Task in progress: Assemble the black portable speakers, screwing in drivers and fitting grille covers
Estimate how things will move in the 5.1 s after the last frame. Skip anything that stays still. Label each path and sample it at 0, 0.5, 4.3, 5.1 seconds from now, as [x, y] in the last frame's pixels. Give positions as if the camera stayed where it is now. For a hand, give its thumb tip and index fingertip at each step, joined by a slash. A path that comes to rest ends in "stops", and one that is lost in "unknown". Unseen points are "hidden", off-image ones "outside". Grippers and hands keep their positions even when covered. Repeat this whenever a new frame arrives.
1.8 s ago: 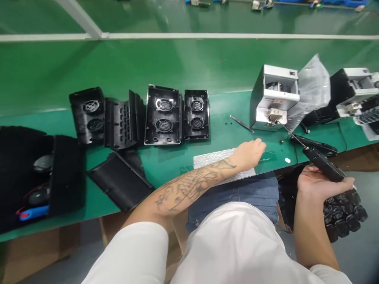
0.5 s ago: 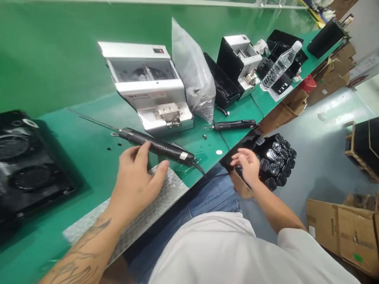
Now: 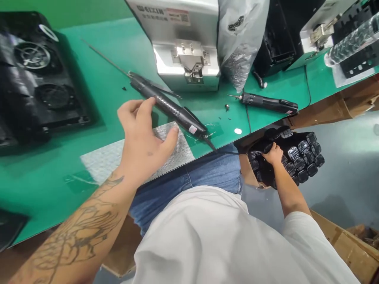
black Merkury portable speaker: hidden [285, 173] [108, 188] [109, 184]
small white oval sticker: hidden hidden [124, 167] [130, 173]
left hand: [183, 133]/[154, 100] [203, 172]/[208, 152] outside/[76, 190] outside/[48, 172]
right hand: [263, 148]/[271, 145] [315, 185]/[318, 152] [149, 154]/[168, 144] unknown

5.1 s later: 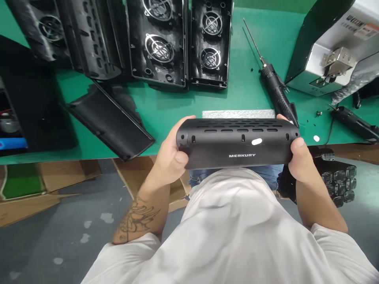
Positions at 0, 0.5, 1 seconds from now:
black Merkury portable speaker: [237, 143] [239, 130] [244, 136]
small white oval sticker: [256, 141] [260, 141] [317, 150]
left hand: [186, 158]/[196, 117] [217, 165]/[193, 113] [221, 163]/[201, 121]

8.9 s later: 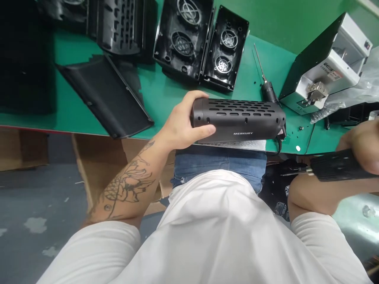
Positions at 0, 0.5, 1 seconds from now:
black electric screwdriver with short bit: hidden [313, 115] [304, 108]
black Merkury portable speaker: [238, 120] [231, 124] [233, 120]
left hand: [217, 129]/[208, 97] [204, 122]/[202, 103] [210, 110]/[204, 103]

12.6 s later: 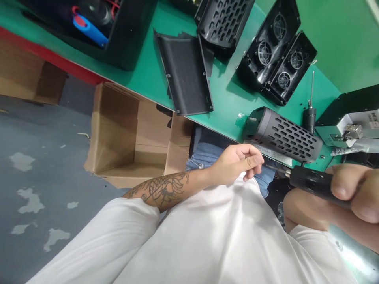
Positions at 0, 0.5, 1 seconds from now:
black electric screwdriver with short bit: hidden [312, 176] [323, 149]
black Merkury portable speaker: [283, 136] [283, 139] [282, 151]
left hand: [272, 157]/[258, 161] [270, 113]/[257, 114] [250, 176]/[241, 178]

